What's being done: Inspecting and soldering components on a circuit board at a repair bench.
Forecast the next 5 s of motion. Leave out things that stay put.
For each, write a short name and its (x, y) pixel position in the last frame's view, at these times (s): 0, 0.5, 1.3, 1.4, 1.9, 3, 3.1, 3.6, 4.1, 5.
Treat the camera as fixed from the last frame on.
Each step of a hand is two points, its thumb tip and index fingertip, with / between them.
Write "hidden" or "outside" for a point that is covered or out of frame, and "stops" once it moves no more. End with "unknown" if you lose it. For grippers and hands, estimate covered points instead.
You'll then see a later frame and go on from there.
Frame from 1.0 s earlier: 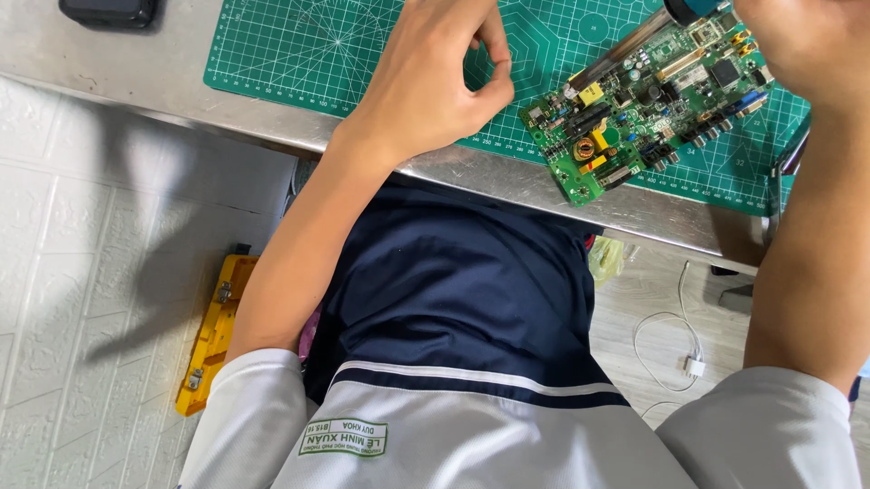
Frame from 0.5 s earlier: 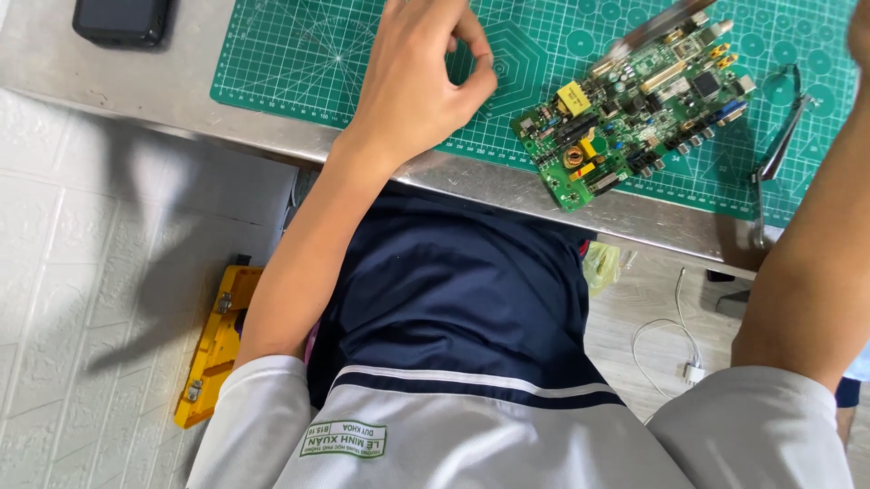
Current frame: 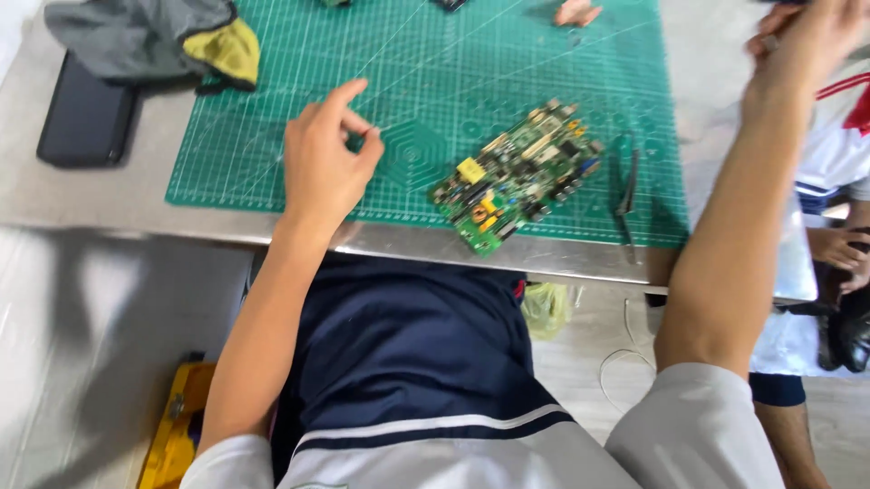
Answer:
soldering iron with teal and black handle: hidden (673, 14) (640, 24) (637, 23) (624, 31) stops
metal tweezers: (628, 196) (628, 196) (628, 196) (628, 196) (628, 196) (645, 187) (657, 143) (499, 133) (490, 151) (489, 153)
left hand: (372, 130)/(368, 86) (364, 136)/(363, 86) (353, 130)/(362, 92) (352, 130)/(363, 92) (351, 128)/(361, 93) (363, 141)/(373, 120) (362, 140)/(372, 118) (358, 134)/(371, 118) stops
right hand: outside (706, 7)/(711, 12) (681, 23)/(668, 47) (681, 22)/(667, 47) (682, 10)/(679, 1) (626, 170)/(640, 202) (641, 156)/(635, 177) (455, 142)/(510, 153) (443, 153)/(498, 151) (443, 150)/(502, 155)

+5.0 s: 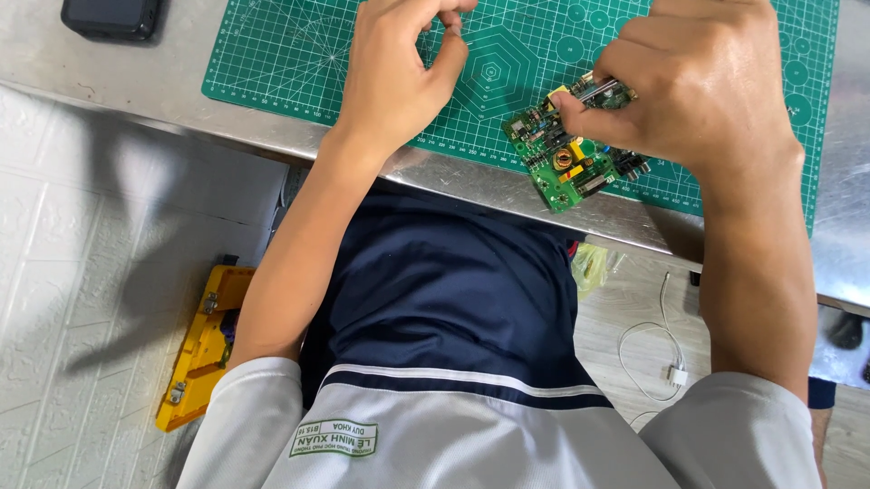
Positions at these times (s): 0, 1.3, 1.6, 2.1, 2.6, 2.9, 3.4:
metal tweezers: (601, 90) (603, 89) (604, 88) (591, 90) (588, 93) (724, 35) (828, 121)
left hand: (451, 31)/(474, 14) (451, 35)/(471, 21) (451, 37)/(469, 25) (452, 36)/(469, 22) (451, 35)/(474, 15) (453, 36)/(473, 23) (460, 51)/(474, 35)
right hand: (555, 75)/(631, 94) (555, 76)/(624, 85) (558, 75)/(626, 86) (537, 89)/(603, 89) (541, 90)/(603, 91) (646, 45)/(688, 58) (799, 75)/(824, 92)

